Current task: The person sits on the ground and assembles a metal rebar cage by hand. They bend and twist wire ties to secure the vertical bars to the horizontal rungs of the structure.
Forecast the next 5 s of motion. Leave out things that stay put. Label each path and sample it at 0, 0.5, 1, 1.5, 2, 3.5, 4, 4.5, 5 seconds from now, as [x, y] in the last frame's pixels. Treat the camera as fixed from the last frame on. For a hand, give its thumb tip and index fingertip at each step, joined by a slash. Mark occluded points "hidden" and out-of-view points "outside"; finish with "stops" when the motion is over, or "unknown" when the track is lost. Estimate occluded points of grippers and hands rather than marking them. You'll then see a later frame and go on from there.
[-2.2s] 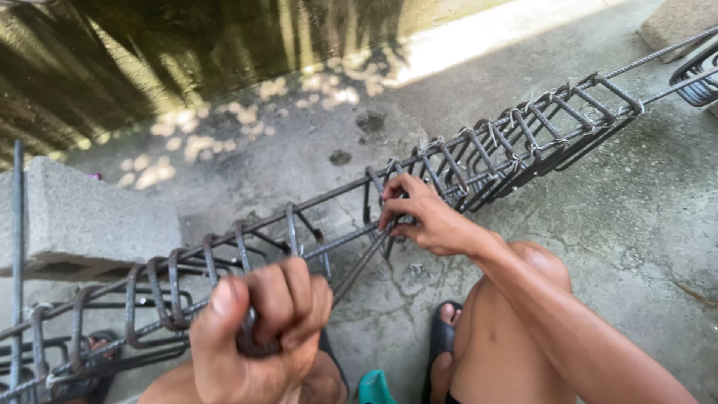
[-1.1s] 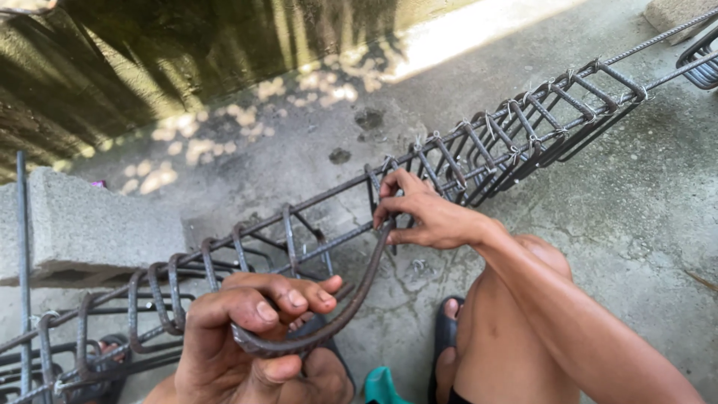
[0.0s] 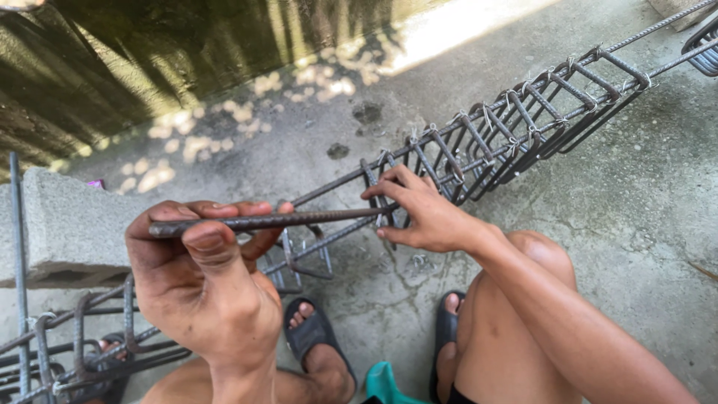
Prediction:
bent rebar tying hook with loop handle: [269, 221] [252, 226] [251, 234] [267, 259] [273, 289] hidden [318, 143] [294, 158] [93, 220]
left hand: [210, 233]/[189, 216] [176, 247]/[165, 241] [175, 254]/[168, 245] [200, 257]/[145, 235] [247, 246]/[228, 236] [321, 175]/[309, 178] [316, 161]/[312, 165] [313, 172]/[292, 152] [128, 198]/[127, 199]
right hand: [384, 234]/[366, 199] [376, 223]/[385, 174] [378, 223]/[392, 204] [381, 224]/[390, 202] [377, 223]/[389, 189] [369, 228]/[371, 183] [370, 228]/[372, 180] [375, 228]/[378, 181] [382, 293]/[375, 286]

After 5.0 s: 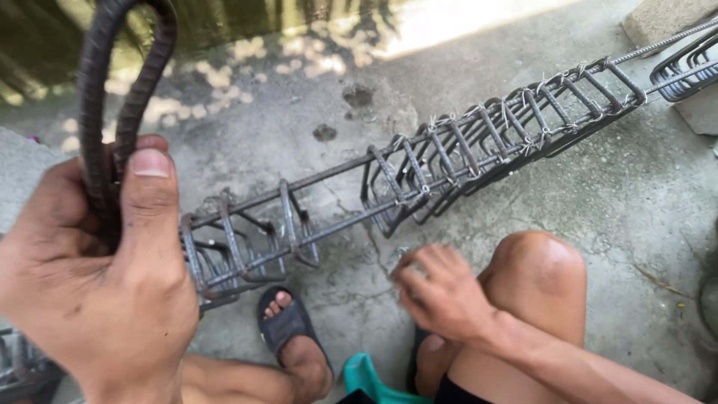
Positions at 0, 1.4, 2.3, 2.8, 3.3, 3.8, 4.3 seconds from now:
bent rebar tying hook with loop handle: [103, 180] [51, 218] [391, 212] [407, 177] [432, 186] [455, 202] [432, 172]
short folded silver tie wire: hidden hidden [389, 172] [411, 182] hidden hidden hidden
left hand: [151, 156]/[148, 157] outside/[89, 231] [363, 221]/[372, 196] [406, 218]/[398, 245] [401, 218]/[396, 195] [406, 218]/[393, 206] [399, 185]/[391, 187]
right hand: [402, 284]/[397, 277] [361, 269]/[360, 270] [393, 184]/[391, 183] [411, 192]/[420, 165] [406, 211]/[392, 189] [395, 210]/[377, 199] [399, 166]/[389, 172]

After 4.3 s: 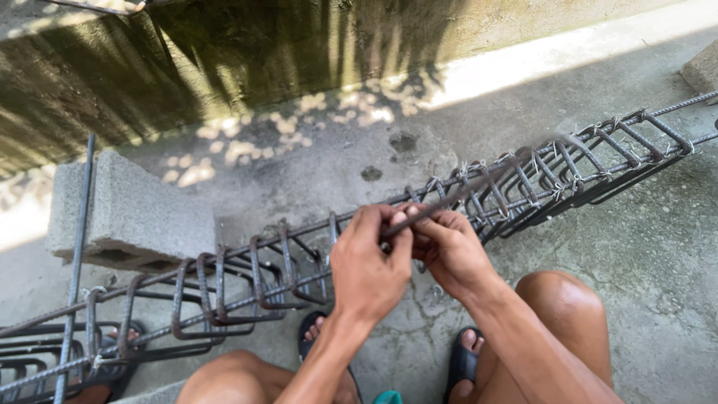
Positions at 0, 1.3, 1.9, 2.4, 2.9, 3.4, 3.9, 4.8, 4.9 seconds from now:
bent rebar tying hook with loop handle: [432, 210] [375, 185] [406, 217] [410, 218] [388, 216] [371, 235] [370, 235] [364, 220] [359, 214]
short folded silver tie wire: hidden [402, 230] [516, 160] [501, 165] [483, 169] [463, 177] [454, 183] [466, 174] [467, 174]
left hand: [404, 220]/[398, 222] [383, 210]/[381, 235] [394, 236]/[397, 241] [400, 240]/[393, 236] [377, 235]/[367, 227] [360, 254]/[336, 266] [355, 255]/[350, 243] [365, 235]/[350, 240] [372, 232]/[355, 241]
right hand: [407, 205]/[399, 211] [390, 246]/[394, 219] [498, 173]/[509, 160] [485, 178]/[494, 164] [486, 180]/[485, 166] [471, 192]/[471, 179] [465, 190]/[462, 179] [474, 180]/[474, 169] [479, 182]/[467, 175]

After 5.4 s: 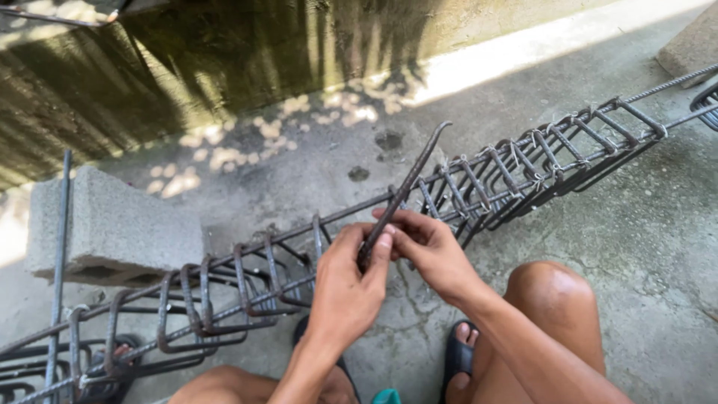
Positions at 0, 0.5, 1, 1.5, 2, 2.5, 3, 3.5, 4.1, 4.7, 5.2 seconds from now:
bent rebar tying hook with loop handle: [387, 215] [430, 248] [372, 207] [375, 212] [386, 218] [384, 205] [393, 215] [369, 220] [317, 214] [305, 223] [306, 226]
short folded silver tie wire: [423, 188] [401, 208] [377, 230] [380, 230] [388, 238] [391, 223] [409, 221] [388, 228] [423, 198] [404, 188] [392, 186]
left hand: [384, 244]/[387, 236] [397, 273]/[403, 241] [386, 244]/[391, 246] [389, 239]/[395, 244] [388, 247]/[394, 241] [395, 242]/[398, 233] [400, 243]/[404, 234] [387, 250]/[384, 245] [318, 220]/[331, 207] [309, 226]/[326, 212] [311, 230]/[329, 216]
right hand: [390, 233]/[375, 218] [390, 261]/[397, 263] [382, 254]/[374, 270] [387, 251]/[384, 268] [388, 245]/[378, 260] [388, 243]/[380, 259] [395, 232]/[393, 232] [424, 207]/[391, 219] [428, 190]/[424, 183] [407, 187]/[413, 186] [391, 183]/[399, 179]

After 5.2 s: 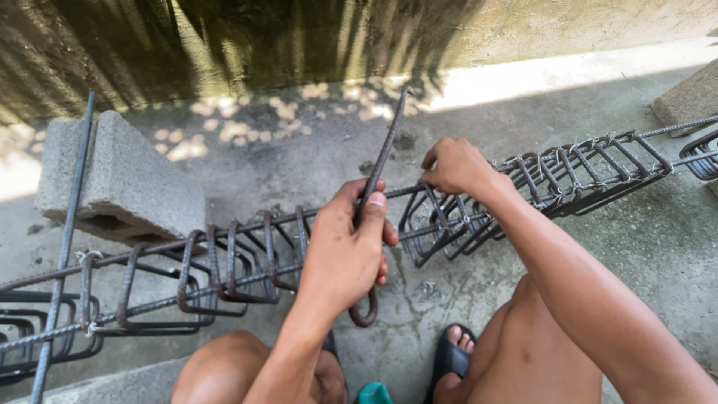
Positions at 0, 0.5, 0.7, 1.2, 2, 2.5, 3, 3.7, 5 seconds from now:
bent rebar tying hook with loop handle: [366, 196] [370, 196] [369, 196] [372, 200] [364, 231] [355, 235] [365, 238] [380, 255] [376, 262]
short folded silver tie wire: [423, 180] [420, 178] [416, 170] [422, 166] [437, 184] [440, 186] [437, 180] [433, 178] [430, 184]
left hand: [375, 200]/[387, 191] [377, 200]/[389, 192] [377, 201]/[389, 193] [380, 203]/[391, 198] [365, 234]/[370, 226] [356, 235]/[365, 225] [372, 244]/[383, 227] [386, 272]/[386, 239] [388, 274]/[389, 239]
right hand: [424, 176]/[430, 173] [424, 177]/[424, 178] [422, 173]/[420, 176] [427, 167]/[427, 165] [451, 191]/[448, 184] [454, 192]/[450, 186] [453, 185]/[448, 180] [439, 172]/[435, 170] [437, 175]/[429, 175]

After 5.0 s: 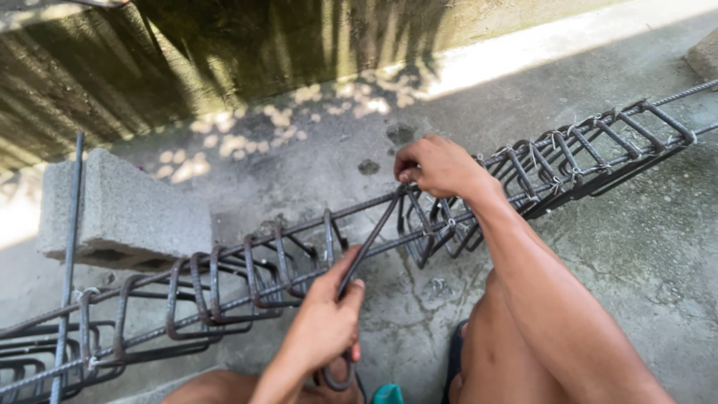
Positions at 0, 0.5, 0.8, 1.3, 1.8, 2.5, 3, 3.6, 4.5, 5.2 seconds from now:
bent rebar tying hook with loop handle: [348, 276] [347, 269] [350, 267] [366, 259] [424, 273] [412, 230] [354, 155] [273, 185] [347, 170] [409, 165]
short folded silver tie wire: [405, 186] [391, 189] [386, 192] hidden hidden hidden hidden hidden hidden hidden
left hand: [358, 288]/[362, 250] [348, 273]/[356, 250] [351, 269]/[369, 253] [370, 261]/[383, 250] [459, 358]/[446, 292] [453, 263]/[448, 251] [375, 112]/[412, 119] [185, 118]/[218, 126] [367, 204]/[347, 150] [465, 190]/[412, 80]
right hand: [411, 176]/[404, 176] [406, 197]/[389, 172] [390, 202]/[382, 172] [380, 218]/[386, 187] [389, 201]/[391, 186] [391, 212]/[388, 187] [397, 207]/[387, 186] [395, 207]/[389, 188] [393, 210]/[386, 187] [396, 207]/[399, 171]

